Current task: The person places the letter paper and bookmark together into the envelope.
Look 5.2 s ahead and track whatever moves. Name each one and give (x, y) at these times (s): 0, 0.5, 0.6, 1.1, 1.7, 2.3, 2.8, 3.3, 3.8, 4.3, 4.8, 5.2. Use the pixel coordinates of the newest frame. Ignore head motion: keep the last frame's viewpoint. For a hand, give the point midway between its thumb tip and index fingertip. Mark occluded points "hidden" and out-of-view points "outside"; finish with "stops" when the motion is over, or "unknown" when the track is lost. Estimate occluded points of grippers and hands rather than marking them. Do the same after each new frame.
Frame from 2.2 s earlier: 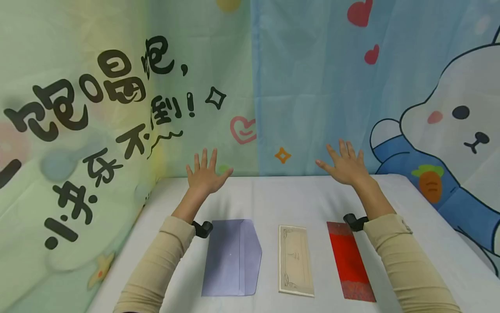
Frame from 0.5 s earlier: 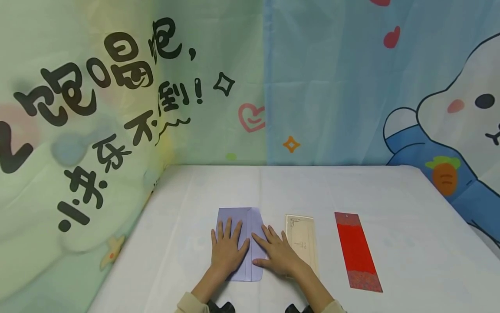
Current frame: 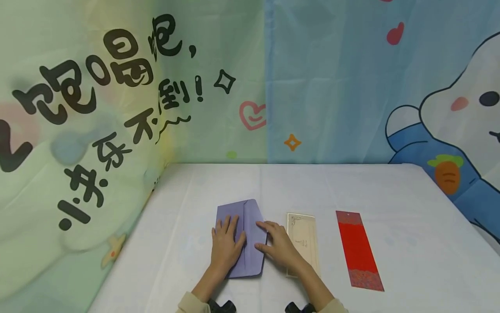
cream letter paper: (302, 243) (302, 243) (302, 243) (302, 243) (301, 246) (299, 242) (299, 239) (293, 238) (269, 240) (262, 245) (257, 243) (256, 244)
right hand: (266, 231) (264, 230) (265, 229) (267, 227) (299, 224) (308, 226) (309, 226) (308, 225) (286, 231) (277, 236) (270, 235) (268, 235)

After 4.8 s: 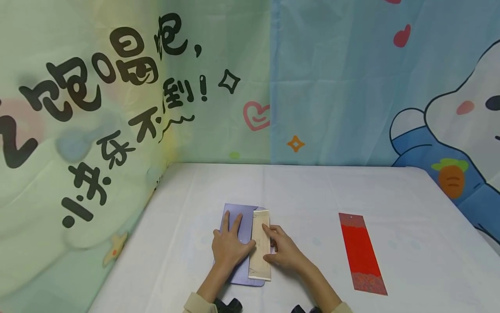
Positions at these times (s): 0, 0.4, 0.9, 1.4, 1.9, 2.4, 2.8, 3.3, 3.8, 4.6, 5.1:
right hand: (273, 236) (271, 236) (268, 238) (264, 239) (266, 239) (266, 241) (263, 240) (263, 240) (266, 239) (365, 235) (359, 234)

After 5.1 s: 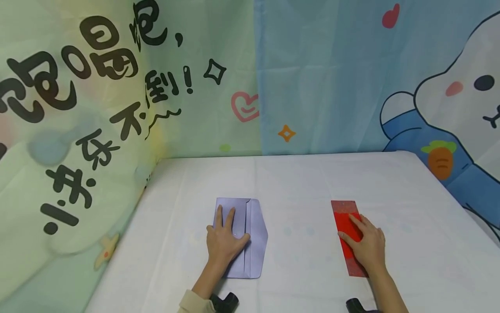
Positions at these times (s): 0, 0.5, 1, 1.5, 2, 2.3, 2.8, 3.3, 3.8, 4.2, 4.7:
red bookmark: (351, 237) (352, 240) (295, 226) (270, 227) (260, 238) (258, 239) (256, 239) (257, 239) (255, 238) stops
right hand: (352, 220) (357, 222) (310, 213) (285, 217) (274, 224) (273, 225) (269, 225) (269, 226) (265, 225) (264, 229) (263, 234)

